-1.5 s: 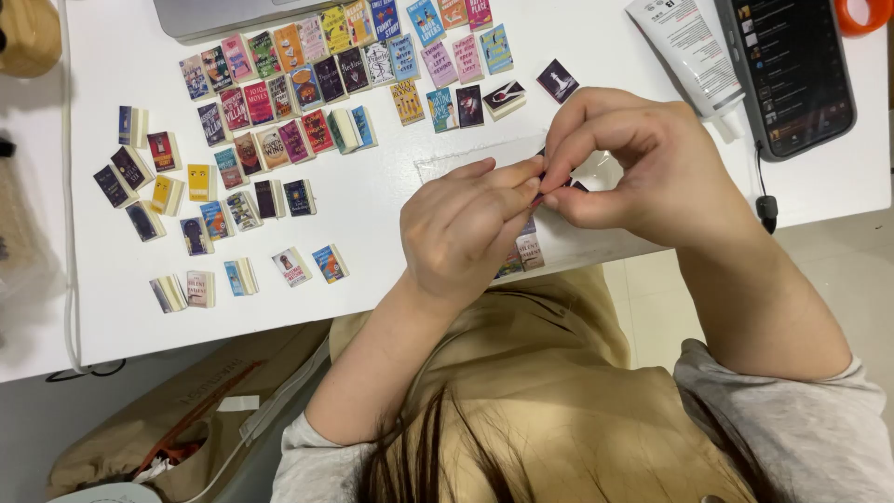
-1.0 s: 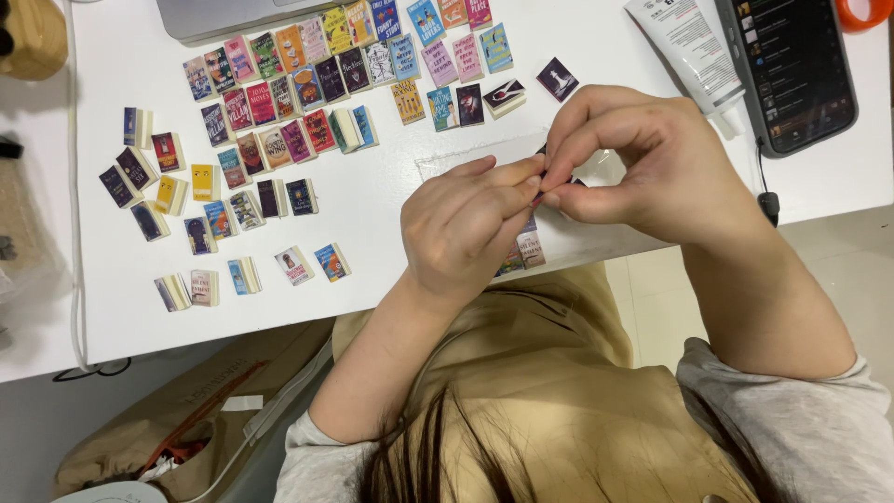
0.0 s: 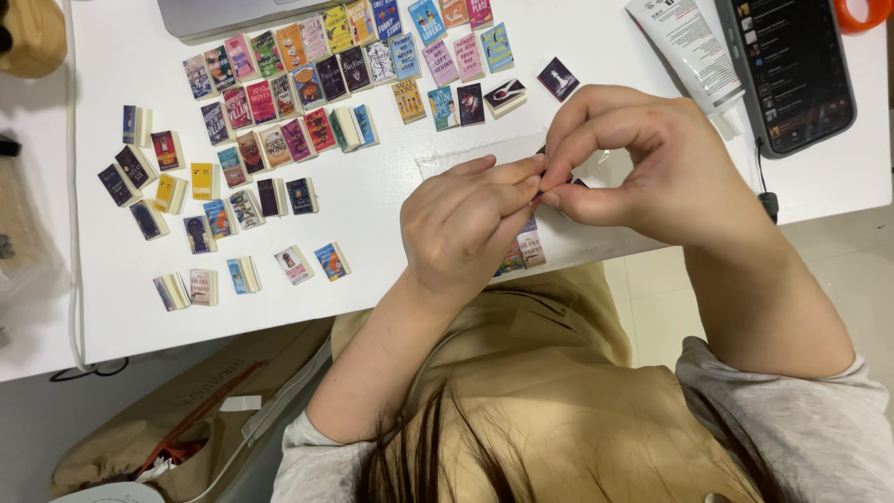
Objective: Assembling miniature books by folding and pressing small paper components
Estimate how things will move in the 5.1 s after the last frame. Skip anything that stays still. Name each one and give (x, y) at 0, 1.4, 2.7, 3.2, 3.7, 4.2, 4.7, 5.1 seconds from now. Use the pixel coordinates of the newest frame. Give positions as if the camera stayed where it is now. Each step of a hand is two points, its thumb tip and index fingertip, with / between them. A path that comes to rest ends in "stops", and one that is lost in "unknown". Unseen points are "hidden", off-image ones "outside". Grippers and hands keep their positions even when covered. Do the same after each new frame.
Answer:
miniature book with purple and red cover: (539, 194) (536, 192) (538, 196) (536, 193) (539, 193) (553, 190) (557, 199) (554, 198)
left hand: (538, 189)/(530, 188) (534, 187)/(526, 187) (534, 187)/(526, 191) (533, 184)/(526, 187) (524, 185)/(531, 187) (561, 198)/(540, 170) (527, 201)/(545, 186) (527, 203)/(547, 182)
right hand: (542, 192)/(546, 189) (537, 191)/(541, 192) (546, 192)/(541, 192) (539, 193)/(544, 194) (551, 200)/(540, 185) (572, 190)/(591, 173) (580, 189)/(569, 178) (572, 184)/(569, 179)

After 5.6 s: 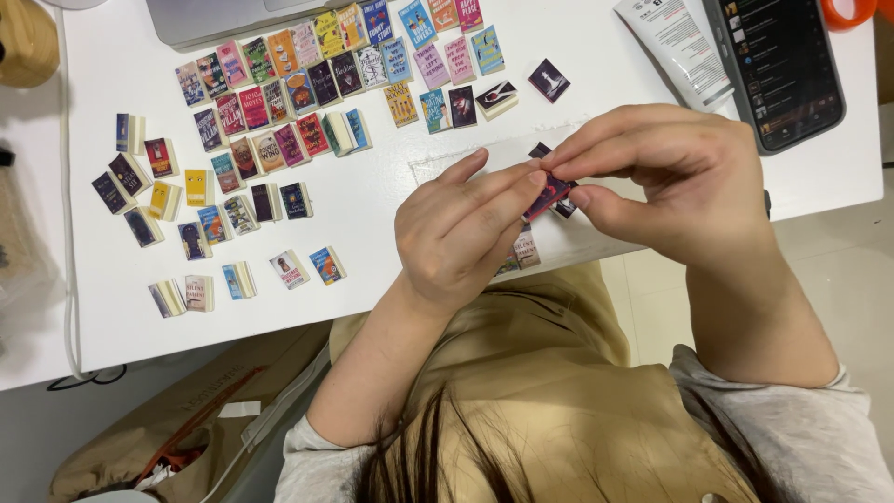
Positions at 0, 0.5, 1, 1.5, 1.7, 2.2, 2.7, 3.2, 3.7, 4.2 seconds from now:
right hand: (558, 189)/(560, 177) (551, 177)/(553, 180) (557, 182)/(550, 176) (552, 181)/(557, 178) (553, 182)/(559, 179) (552, 180)/(548, 174) (568, 171)/(555, 182) (555, 175)/(550, 181) (551, 183)/(552, 178) (599, 163)/(586, 155)

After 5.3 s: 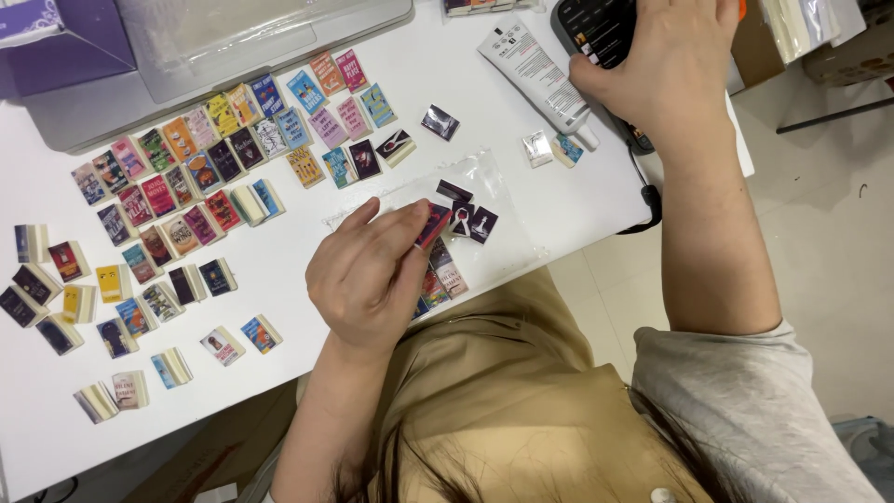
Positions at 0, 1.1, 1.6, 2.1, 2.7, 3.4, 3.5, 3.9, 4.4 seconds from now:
miniature book with purple and red cover: (433, 224) (430, 227) (431, 233) (428, 241) stops
left hand: (407, 230)/(421, 218) (412, 231)/(417, 220) (403, 240)/(420, 222) (406, 243)/(420, 229) stops

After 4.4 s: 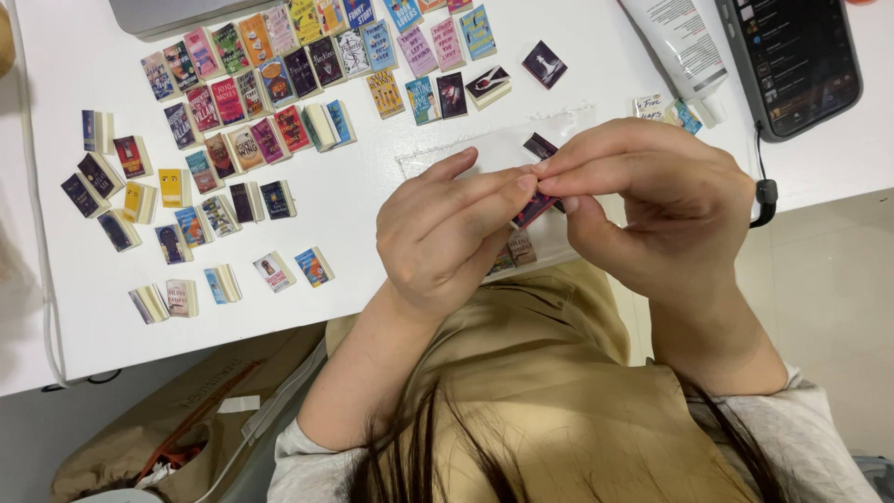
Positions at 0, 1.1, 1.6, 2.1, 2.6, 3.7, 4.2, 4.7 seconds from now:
left hand: (505, 207)/(524, 194) (502, 207)/(532, 189) (508, 215)/(527, 196) (519, 220)/(538, 192) (513, 216)/(531, 194) (502, 206)/(528, 186) (512, 195)/(539, 187) (527, 202)/(544, 189)
right hand: (572, 180)/(549, 188) (561, 188)/(554, 198) (568, 182)/(561, 195) (564, 186)/(568, 194) (566, 191)/(562, 190) (563, 190)/(559, 182) (576, 176)/(573, 172) (547, 207)/(569, 202)

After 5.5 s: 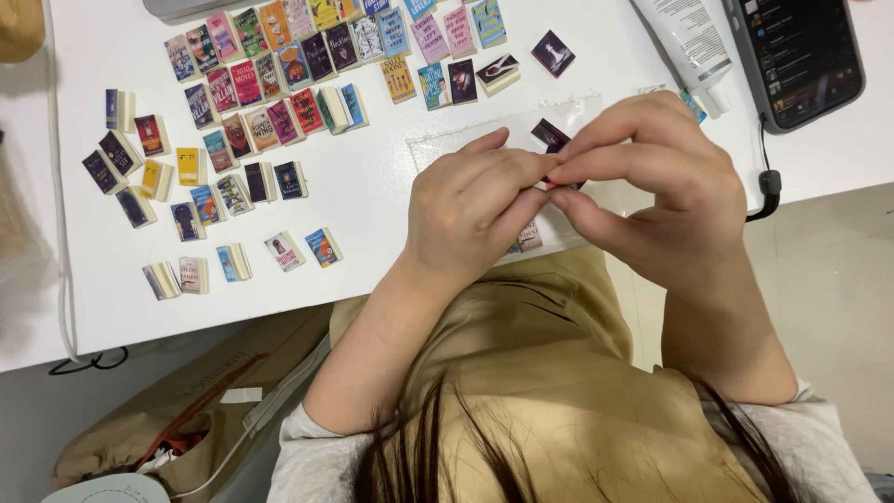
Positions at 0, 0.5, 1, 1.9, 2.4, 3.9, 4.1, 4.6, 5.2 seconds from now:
miniature book with purple and red cover: (550, 182) (542, 194) (554, 238) (593, 269) (634, 275) (610, 307) (607, 308) stops
left hand: (545, 175)/(549, 169) (543, 200)/(536, 165) (559, 228)/(564, 201) (584, 257)/(595, 240) (616, 283)/(621, 266) (602, 309)/(614, 301) (600, 311)/(612, 301) (593, 317)/(607, 307) (590, 312)/(601, 303)
right hand: (550, 182)/(559, 178) (557, 196)/(583, 194) (579, 230)/(579, 218) (788, 189)/(749, 191) (704, 279)/(740, 237) (627, 314)/(622, 321) (617, 313)/(626, 321) (610, 315)/(617, 324) (607, 316)/(614, 321)

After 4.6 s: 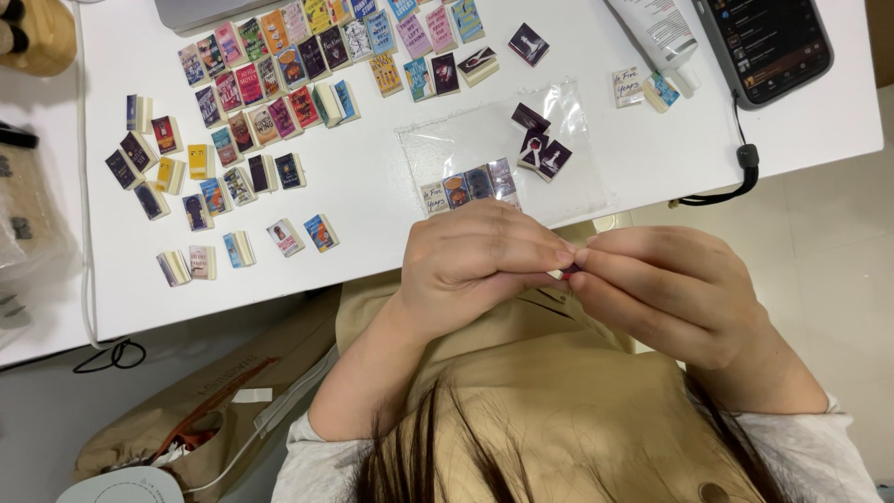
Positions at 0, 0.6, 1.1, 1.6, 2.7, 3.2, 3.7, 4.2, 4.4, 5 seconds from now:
miniature book with purple and red cover: (566, 270) (563, 267) (561, 266) (558, 267) (558, 274) (559, 273) (559, 263) (568, 227) (559, 220) (550, 217)
left hand: (554, 273)/(567, 263) (551, 269)/(562, 260) (543, 267)/(559, 260) (544, 271)/(557, 260) (553, 281)/(556, 268) (555, 281)/(558, 268) (540, 268)/(548, 260) (555, 231)/(548, 196) (549, 226)/(546, 189) (538, 218)/(539, 185)
right hand: (576, 277)/(581, 282) (573, 277)/(578, 280) (572, 277)/(583, 279) (570, 278)/(576, 279) (600, 302)/(577, 281) (597, 296)/(585, 282) (573, 261)/(579, 243) (572, 237)/(587, 232) (563, 233)/(576, 229) (562, 230)/(572, 233)

